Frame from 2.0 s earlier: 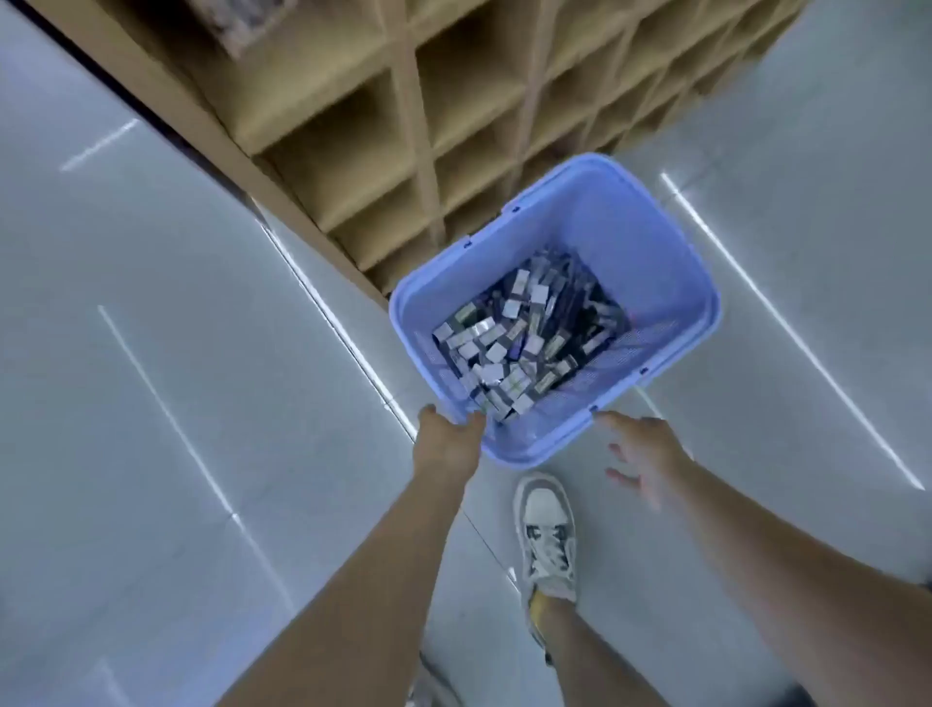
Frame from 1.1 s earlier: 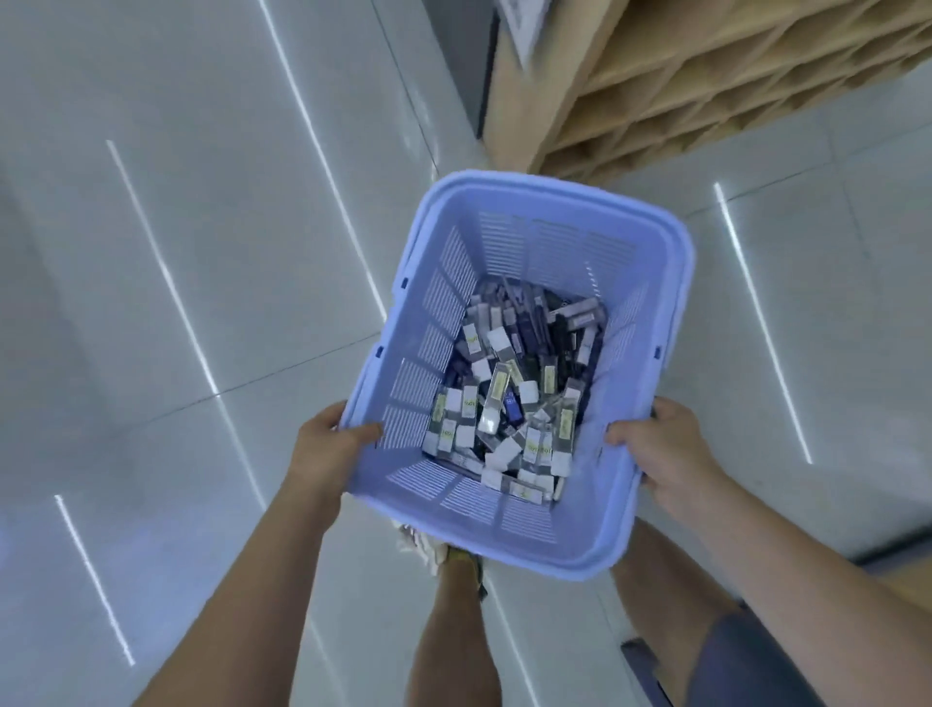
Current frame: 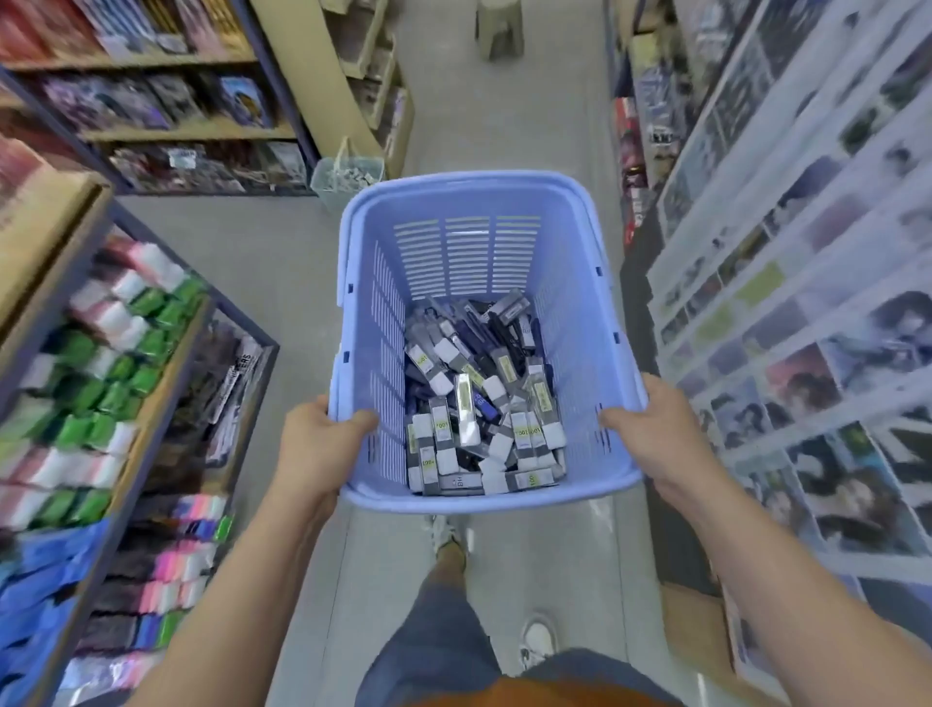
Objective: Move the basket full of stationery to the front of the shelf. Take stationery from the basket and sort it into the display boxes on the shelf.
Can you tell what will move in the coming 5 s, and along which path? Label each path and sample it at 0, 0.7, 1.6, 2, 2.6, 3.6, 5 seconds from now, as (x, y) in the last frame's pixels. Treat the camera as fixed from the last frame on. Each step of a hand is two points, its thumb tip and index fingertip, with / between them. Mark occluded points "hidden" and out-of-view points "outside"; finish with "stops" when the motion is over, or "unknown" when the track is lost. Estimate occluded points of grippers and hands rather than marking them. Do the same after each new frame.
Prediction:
blue plastic basket of stationery: (485, 343) (510, 26) outside outside outside outside outside
left hand: (371, 419)/(366, 422) (441, 28)/(437, 28) outside outside outside outside outside
right hand: (605, 416)/(606, 407) (568, 66)/(567, 51) outside outside outside outside outside

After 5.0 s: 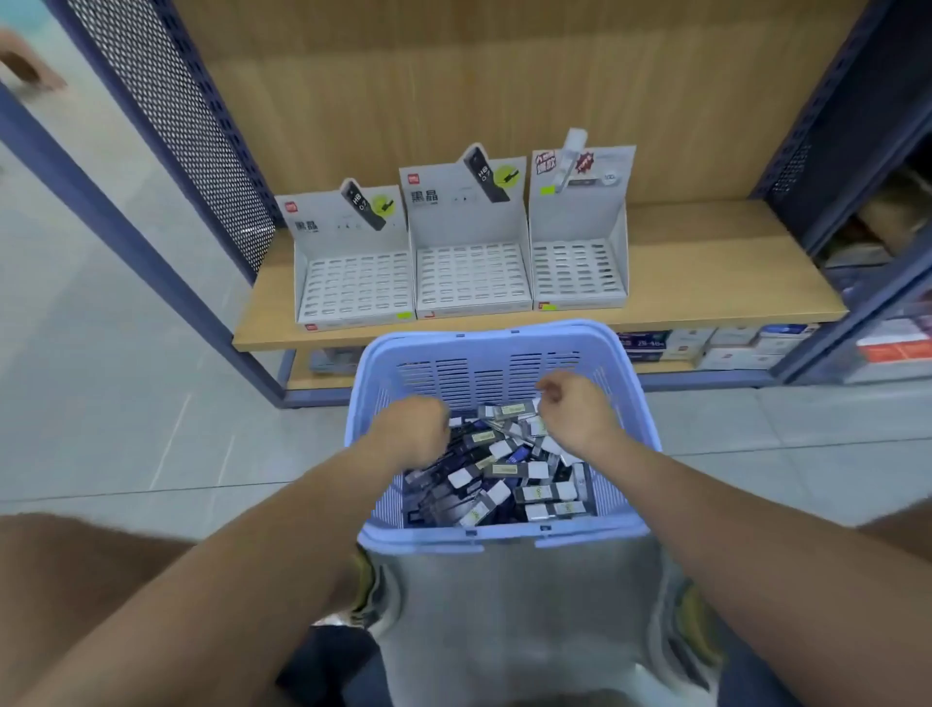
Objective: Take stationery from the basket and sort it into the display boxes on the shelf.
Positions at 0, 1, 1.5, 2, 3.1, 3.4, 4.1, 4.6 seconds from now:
black pencil lead case: hidden hidden hidden (452, 370) (418, 241) (416, 228) (424, 242) (426, 244)
blue pencil lead case: hidden hidden (470, 439) (481, 370) hidden hidden (499, 286) (500, 283)
left hand: (436, 425)/(428, 440) (464, 464)/(447, 451) (460, 457)/(462, 461) (468, 355)/(468, 371) (408, 214)/(407, 221) (415, 205)/(415, 209) (419, 222)/(418, 232) (415, 223)/(418, 234)
right hand: (549, 394)/(536, 382) (534, 465)/(550, 453) (513, 440)/(504, 430) (467, 352)/(471, 362) (480, 288)/(477, 278) (484, 303)/(483, 299) (482, 295)/(486, 289) (486, 270)/(492, 267)

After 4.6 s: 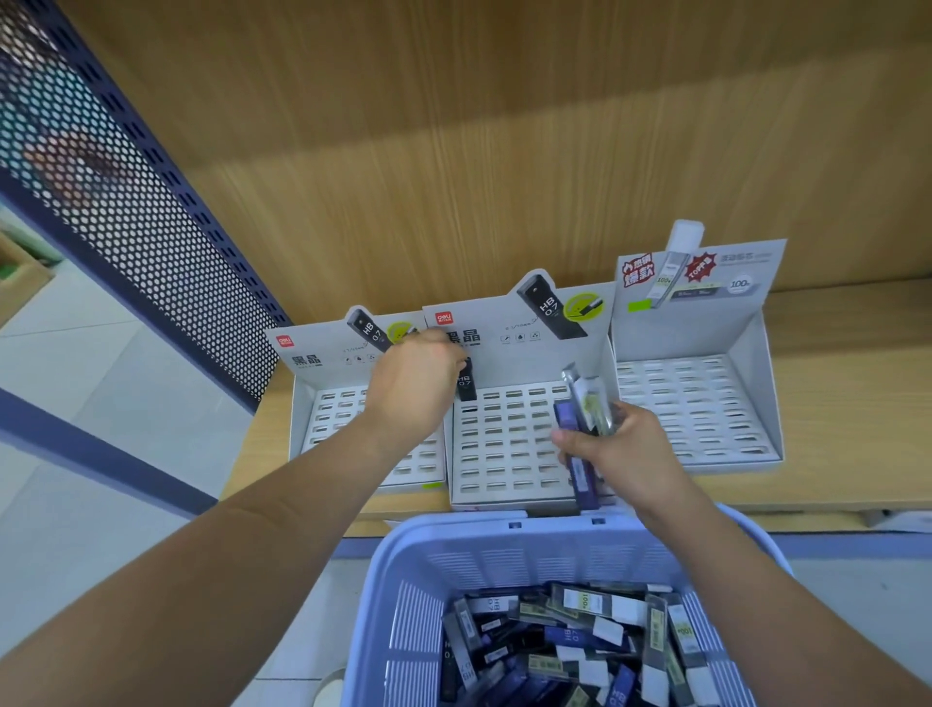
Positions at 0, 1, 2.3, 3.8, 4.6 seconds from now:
blue pencil lead case: (575, 453) (466, 367) (485, 376) hidden (490, 366)
clear lead case with white cap: hidden hidden (580, 447) (579, 365) (641, 340)
clear lead case with white cap: hidden hidden (606, 466) (632, 290) (716, 413)
clear lead case with white cap: hidden hidden (619, 499) (685, 335) (723, 448)
left hand: (448, 359)/(453, 370) (441, 338)/(439, 327) (452, 385)/(467, 384) (602, 374)/(584, 332) (653, 317)/(646, 318)
right hand: (552, 433)/(562, 427) (540, 409)/(548, 420) (576, 438)/(568, 441) (563, 357)/(569, 327) (696, 382)/(692, 383)

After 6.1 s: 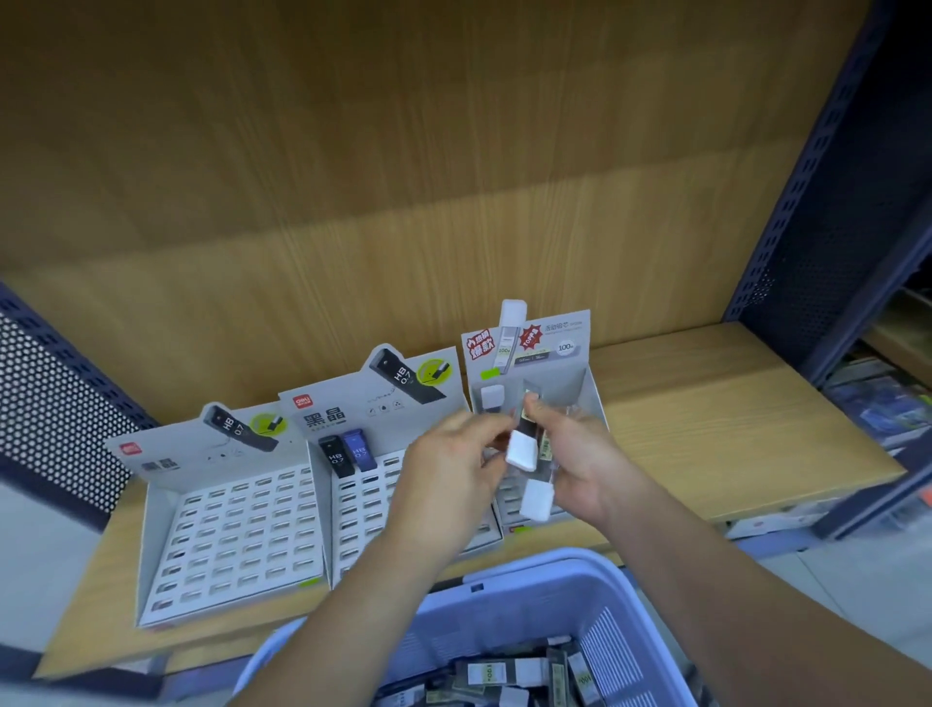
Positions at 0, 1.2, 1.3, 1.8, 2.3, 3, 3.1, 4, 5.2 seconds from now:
clear lead case with white cap: (526, 433) (507, 382) (513, 389) (518, 400) (522, 401) (516, 395) stops
clear lead case with white cap: (540, 481) (569, 458) (568, 451) (577, 455) (577, 463) (525, 416) (514, 408) (534, 395) (540, 396)
left hand: (505, 458)/(523, 419) (509, 362)/(510, 363) (517, 371)/(509, 379) (498, 392)/(511, 389) (488, 418)/(514, 393) (521, 402)/(529, 395) (495, 384)/(498, 369) (540, 379)/(546, 359) (520, 401)/(540, 366)
right hand: (520, 396)/(500, 402) (572, 431)/(570, 411) (576, 428)/(567, 408) (579, 442)/(576, 425) (577, 444)/(577, 412) (555, 394)/(548, 403) (549, 394)/(539, 408) (601, 467)/(587, 443) (585, 450)/(600, 428)

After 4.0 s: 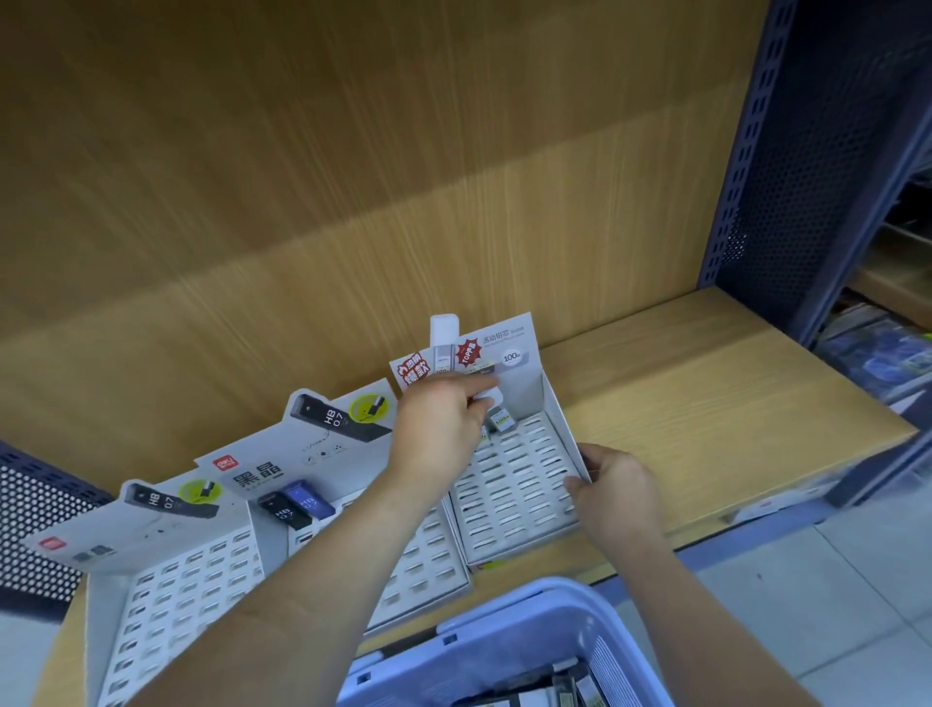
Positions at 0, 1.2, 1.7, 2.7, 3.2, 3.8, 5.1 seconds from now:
left hand: (489, 395)/(494, 371) (467, 426)/(488, 381) outside outside outside outside outside
right hand: (576, 478)/(558, 452) (555, 463)/(571, 433) (489, 669)/(487, 692) outside outside outside outside

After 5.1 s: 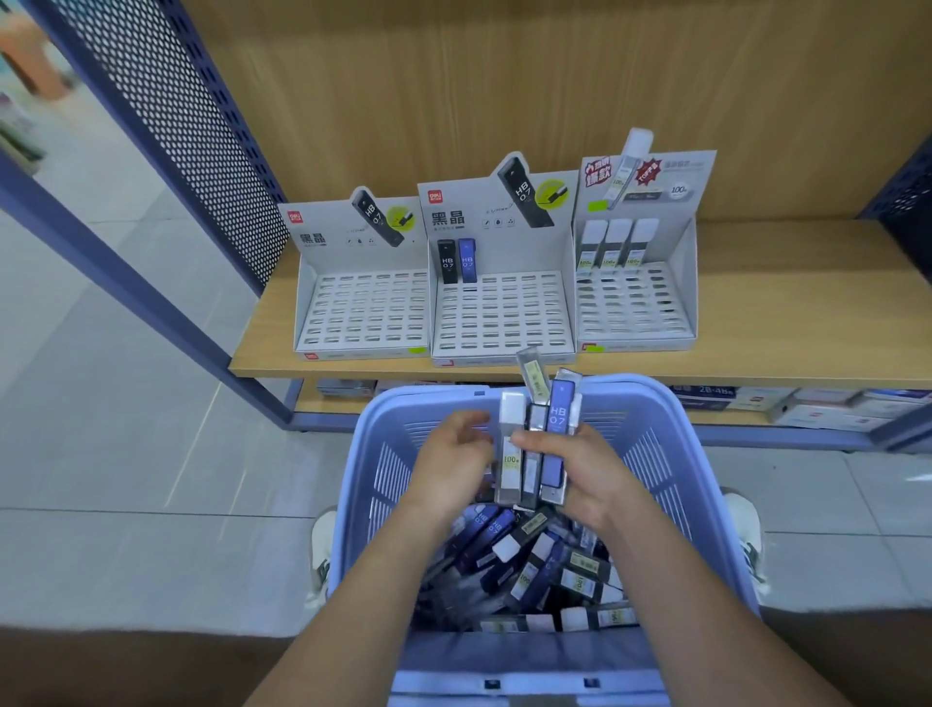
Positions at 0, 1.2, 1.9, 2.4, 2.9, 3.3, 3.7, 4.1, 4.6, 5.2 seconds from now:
clear lead case with white cap: (510, 448) (571, 250) (676, 221) (684, 227) (681, 228) (686, 220) stops
clear lead case with white cap: hidden (606, 325) (665, 326) (666, 334) (666, 318) (635, 301) (631, 263) (636, 298) (626, 250) (607, 222)
bunch of pencil lead cases: (552, 434) (649, 299) (712, 319) (712, 330) (724, 322) (714, 299) (681, 284) (673, 286) (698, 290) (682, 309)
left hand: (493, 451)/(504, 417) (543, 226)/(549, 209) (676, 208)/(678, 195) (684, 210)/(672, 218) (648, 234)/(660, 232) (635, 300)/(639, 292) (611, 275)/(615, 266) (631, 269)/(649, 240) (595, 216)/(606, 205) (611, 197)/(596, 205)
right hand: (507, 444)/(505, 428) (606, 287)/(610, 282) (680, 303)/(686, 298) (685, 314)/(694, 319) (697, 305)/(698, 307) (689, 279)/(681, 283) (649, 267)/(653, 259) (633, 271)/(620, 269) (681, 260)/(662, 269) (657, 282)/(657, 291)

